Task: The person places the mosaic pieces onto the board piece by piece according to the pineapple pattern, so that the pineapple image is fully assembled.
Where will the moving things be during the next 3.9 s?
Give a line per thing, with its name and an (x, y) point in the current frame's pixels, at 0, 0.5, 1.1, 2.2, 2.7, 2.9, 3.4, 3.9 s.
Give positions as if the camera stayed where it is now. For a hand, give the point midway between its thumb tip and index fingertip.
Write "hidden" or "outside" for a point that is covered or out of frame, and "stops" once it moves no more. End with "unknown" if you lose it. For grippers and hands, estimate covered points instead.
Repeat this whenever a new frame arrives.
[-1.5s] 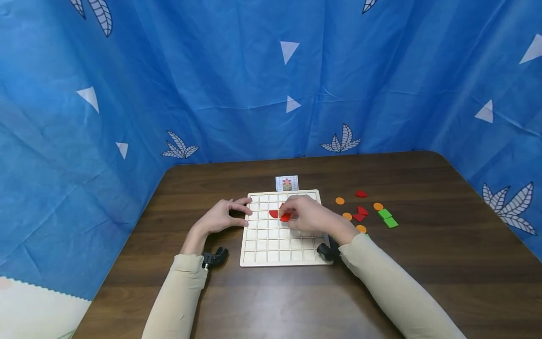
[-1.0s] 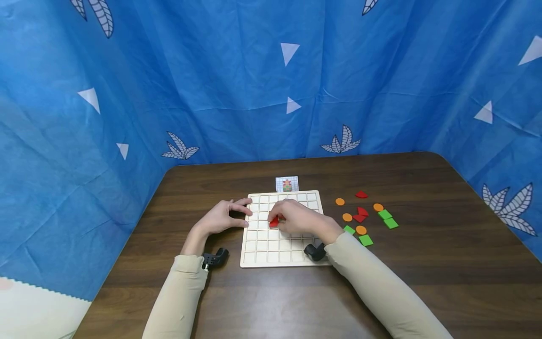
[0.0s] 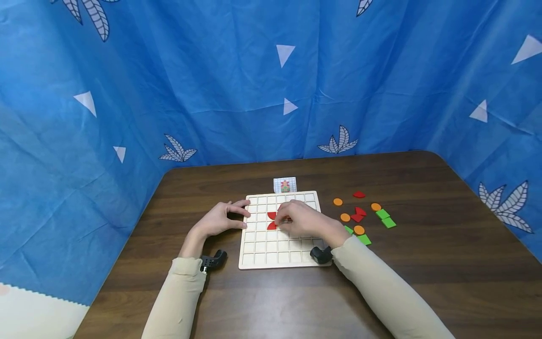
orange circle piece: (358, 230) hidden hidden (364, 229) (363, 229) (360, 225) (336, 217) (305, 215)
right hand: (277, 229) (304, 223) (345, 227) (366, 238) (365, 235) (360, 231) (335, 222) (302, 219)

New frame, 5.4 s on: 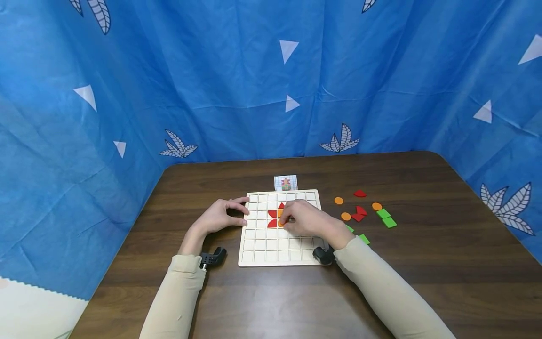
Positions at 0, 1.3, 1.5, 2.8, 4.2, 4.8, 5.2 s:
red quarter-circle piece: (357, 217) (357, 217) (357, 217) (347, 216) (293, 221) stops
right hand: (281, 229) (340, 221) (350, 222) (345, 220) (287, 226) stops

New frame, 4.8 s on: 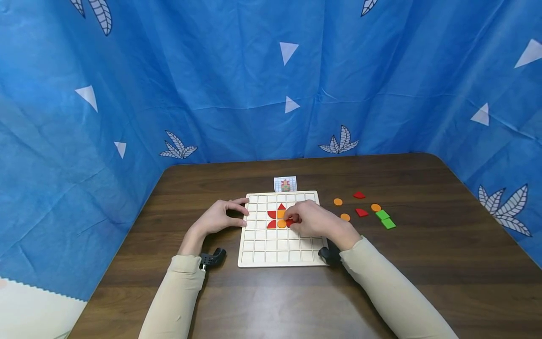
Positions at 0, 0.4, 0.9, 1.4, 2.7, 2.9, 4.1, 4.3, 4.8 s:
orange circle piece: (375, 207) (375, 207) (375, 207) (375, 207) (375, 207) (375, 207) (323, 209) (311, 212) (283, 224)
right hand: (287, 227) (289, 227) (291, 228) (303, 231) (372, 208) (373, 208) (320, 213) (308, 216) (279, 229)

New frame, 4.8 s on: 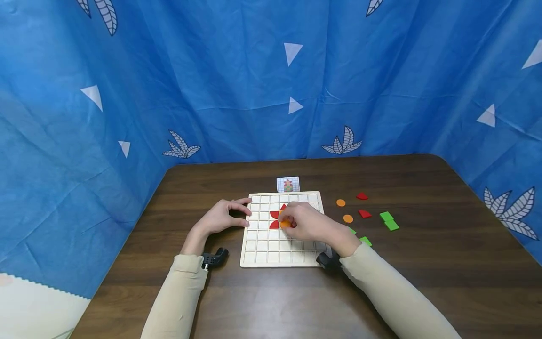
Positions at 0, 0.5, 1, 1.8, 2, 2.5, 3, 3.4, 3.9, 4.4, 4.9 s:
orange circle piece: (285, 224) (274, 233) stops
green square piece: (366, 241) (366, 241) (366, 241) (366, 241) (366, 241) (366, 241) (366, 241) (365, 245) (364, 246) (357, 239) (328, 227)
right hand: (281, 229) (272, 238) (270, 239) (300, 232) (312, 230) (342, 236) (363, 245) (366, 249) (365, 251) (358, 245) (328, 232)

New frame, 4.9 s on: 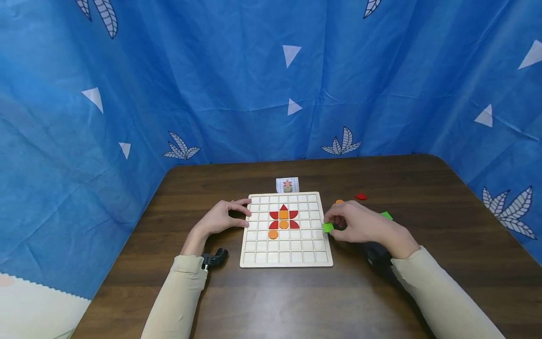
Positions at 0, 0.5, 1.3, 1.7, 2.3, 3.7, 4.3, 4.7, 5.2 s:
green square piece: (328, 227) (300, 221) (285, 231) stops
orange circle piece: (347, 218) (347, 218) (347, 218) (347, 218) (347, 218) (347, 220) (340, 218) (320, 223) (296, 232)
right hand: (328, 232) (299, 226) (284, 234) (284, 237) (298, 231) (346, 224) (339, 222) (317, 228) (292, 236)

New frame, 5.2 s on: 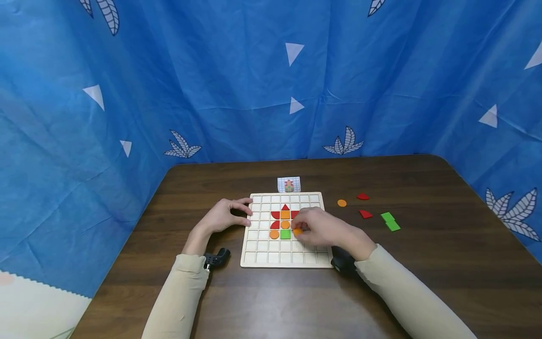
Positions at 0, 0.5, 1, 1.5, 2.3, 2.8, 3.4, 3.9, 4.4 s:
green square piece: hidden hidden hidden hidden (349, 232) (337, 231) (309, 229) (279, 241) (274, 245)
right hand: (294, 236) (292, 238) (301, 238) (330, 238) (350, 236) (336, 234) (306, 234) (277, 244) (273, 250)

